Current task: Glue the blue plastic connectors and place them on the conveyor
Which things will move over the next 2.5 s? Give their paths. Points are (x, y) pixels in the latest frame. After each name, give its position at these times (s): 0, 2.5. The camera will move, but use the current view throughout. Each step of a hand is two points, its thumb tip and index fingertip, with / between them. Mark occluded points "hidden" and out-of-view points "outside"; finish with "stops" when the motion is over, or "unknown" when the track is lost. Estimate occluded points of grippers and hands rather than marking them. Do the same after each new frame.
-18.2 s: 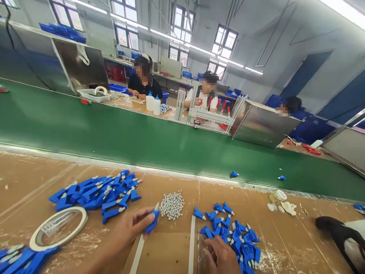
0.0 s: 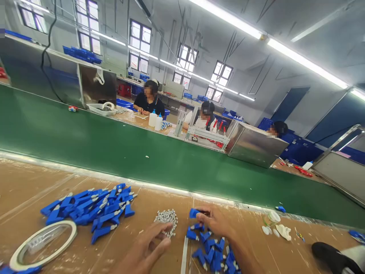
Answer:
right hand: (196, 216)/(192, 217) outside

